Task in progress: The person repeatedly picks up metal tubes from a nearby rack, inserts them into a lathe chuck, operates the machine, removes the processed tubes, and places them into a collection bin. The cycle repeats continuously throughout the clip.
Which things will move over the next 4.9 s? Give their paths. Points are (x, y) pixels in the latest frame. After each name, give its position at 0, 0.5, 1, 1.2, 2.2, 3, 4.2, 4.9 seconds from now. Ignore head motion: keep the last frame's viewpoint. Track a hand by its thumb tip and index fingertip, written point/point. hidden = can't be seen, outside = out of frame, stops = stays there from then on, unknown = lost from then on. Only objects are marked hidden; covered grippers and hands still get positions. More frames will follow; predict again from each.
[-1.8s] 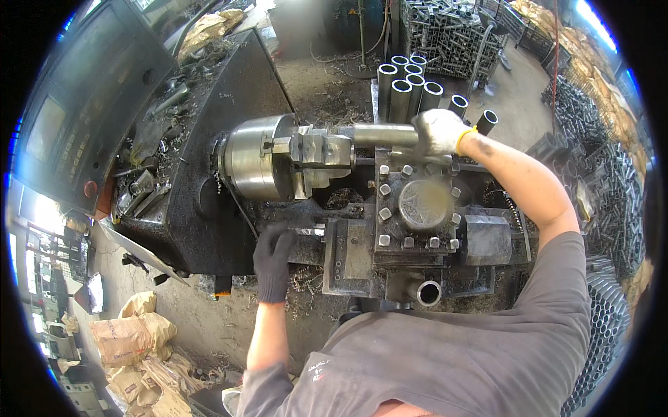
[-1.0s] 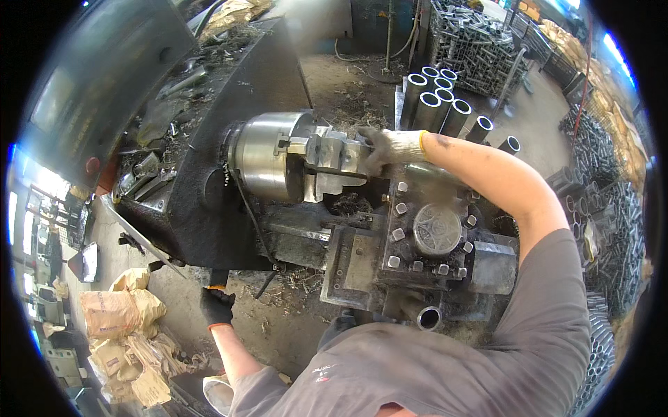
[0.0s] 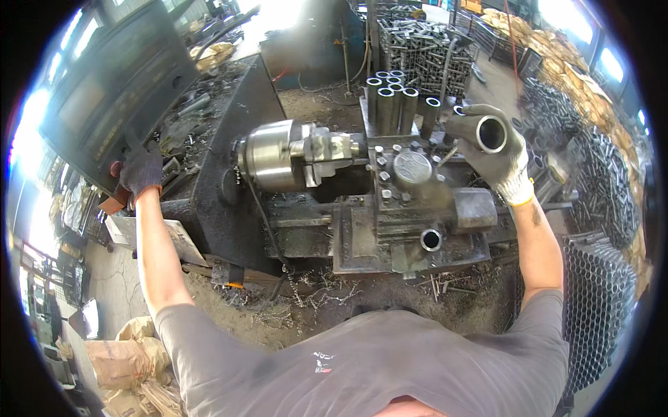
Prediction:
short steel tube: (486, 138) (391, 307) outside outside outside stops
left hand: (152, 141)/(128, 130) (394, 327)/(370, 291) outside outside outside outside outside unknown
right hand: (464, 141)/(470, 113) (388, 331)/(369, 317) outside/(311, 414) outside unknown

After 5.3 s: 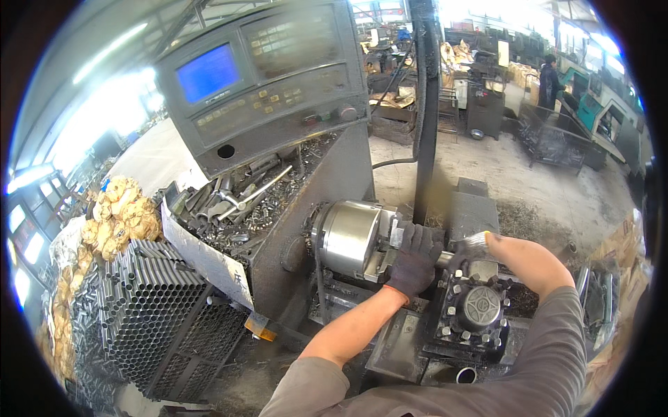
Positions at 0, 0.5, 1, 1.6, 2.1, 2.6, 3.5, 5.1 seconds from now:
short steel tube: (458, 376) (458, 376) (458, 376) (460, 244) (413, 248) (433, 258) hidden hidden
short steel tube: (447, 259) (536, 245) hidden hidden hidden hidden hidden hidden
left hand: (432, 263)/(437, 242) (431, 259)/(433, 243) (437, 262)/(443, 239) (266, 336)/(271, 335) (251, 331)/(257, 336) (278, 287)/(264, 274) (295, 409)/(282, 398) unknown
right hand: (455, 257)/(456, 261) (526, 275)/(533, 270) (490, 395)/(505, 370) (492, 251)/(492, 243) (434, 249)/(425, 241) (524, 277)/(522, 252) (366, 348)/(345, 329) unknown

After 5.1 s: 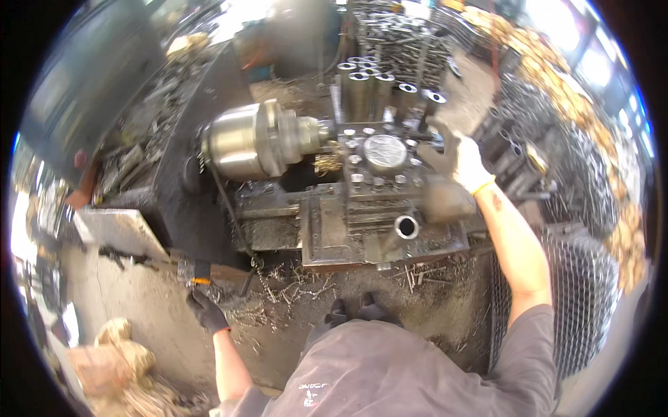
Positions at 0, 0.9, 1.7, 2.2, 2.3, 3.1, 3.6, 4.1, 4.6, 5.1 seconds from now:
short steel tube: (325, 130) (325, 130) (325, 130) (325, 130) (325, 130) (360, 141) (366, 138) (366, 138) hidden hidden
short steel tube: (401, 234) (401, 234) (401, 234) (401, 234) (401, 234) (401, 234) (389, 231) (348, 112) (347, 150) (343, 148)
tangle of golden metal shavings: (328, 164) (328, 164) (323, 141) hidden hidden hidden hidden hidden hidden hidden
left hand: (197, 295)/(196, 295) (324, 378)/(322, 381) (286, 338)/(286, 341) (268, 300)/(268, 299) (273, 283)/(272, 280) (327, 136)/(322, 118) (313, 217)/(311, 199) (274, 265)/(271, 260) (207, 307)/(210, 308) (188, 302)/(199, 304)
right hand: (420, 146)/(432, 116) (393, 130)/(397, 119) (338, 143)/(332, 139) (330, 98)/(332, 90) (336, 122)/(340, 118) (388, 151)/(385, 151) (399, 242)/(393, 228) (375, 120)/(383, 111) (371, 156)/(372, 149) (367, 154)/(366, 145)

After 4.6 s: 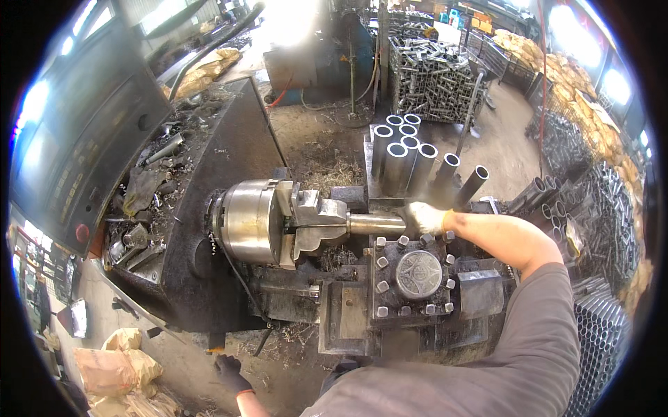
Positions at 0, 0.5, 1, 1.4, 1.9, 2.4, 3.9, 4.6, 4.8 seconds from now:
short steel tube: hidden hidden hidden (435, 227) (409, 195) (512, 309) outside hidden hidden
short steel tube: (376, 223) (372, 220) (372, 225) (373, 223) (352, 223) (352, 223) hidden hidden hidden
left hand: (220, 355)/(223, 355) (202, 350)/(212, 353) (200, 349)/(214, 351) (198, 351)/(215, 357) (209, 346)/(215, 351) (127, 237)/(103, 221) outside outside outside
right hand: (402, 235)/(404, 226) (398, 233)/(398, 220) (418, 229)/(416, 218) (460, 240)/(457, 223) (431, 218)/(426, 194) (475, 319)/(481, 300) outside unknown

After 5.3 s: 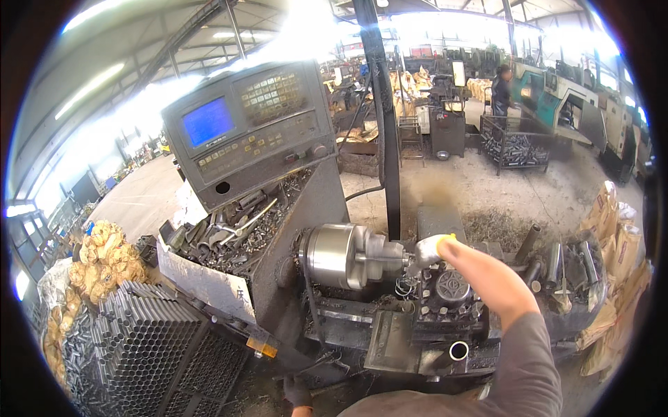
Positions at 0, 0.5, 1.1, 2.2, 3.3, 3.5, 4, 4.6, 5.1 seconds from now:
short steel tube: (451, 355) (451, 355) (451, 355) (451, 355) (401, 257) (402, 254) (405, 256) (405, 256) hidden
tangle of silver metal shavings: (407, 279) (439, 201) hidden hidden hidden hidden hidden hidden hidden
left hand: (297, 373)/(293, 370) (307, 381)/(305, 380) (403, 290)/(401, 268) (389, 276)/(398, 247) (253, 358)/(260, 361) (254, 354)/(259, 361) (253, 350)/(245, 350) (307, 183)/(291, 155) outside
right hand: (415, 273)/(420, 266) (457, 202)/(455, 210) (410, 273)/(415, 264) (457, 365)/(463, 336) (405, 261)/(398, 246) (404, 261)/(397, 241) (464, 299)/(457, 274) (457, 364)/(454, 352) (338, 411)/(329, 404)

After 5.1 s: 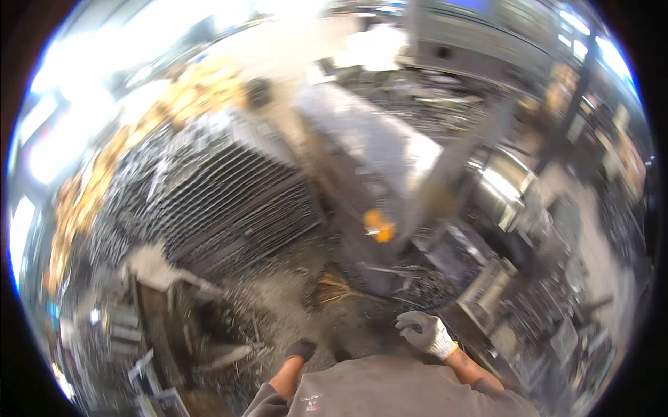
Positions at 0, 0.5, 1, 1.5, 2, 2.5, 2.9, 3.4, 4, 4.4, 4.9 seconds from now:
short steel tube: hidden hidden hidden (229, 136) (214, 193) (196, 410) outside outside stops
short steel tube: hidden hidden hidden hidden (196, 203) outside outside outside stops
left hand: (314, 345)/(309, 343) (264, 397)/(265, 399) (245, 363)/(246, 366) (247, 350)/(249, 356) (235, 342)/(242, 344) (213, 411)/(208, 411) outside outside outside outside outside
right hand: (405, 332)/(400, 320) (262, 289)/(256, 276) (219, 141)/(229, 123) (226, 139)/(234, 133) (225, 203)/(227, 206) (211, 402)/outside outside outside outside outside outside

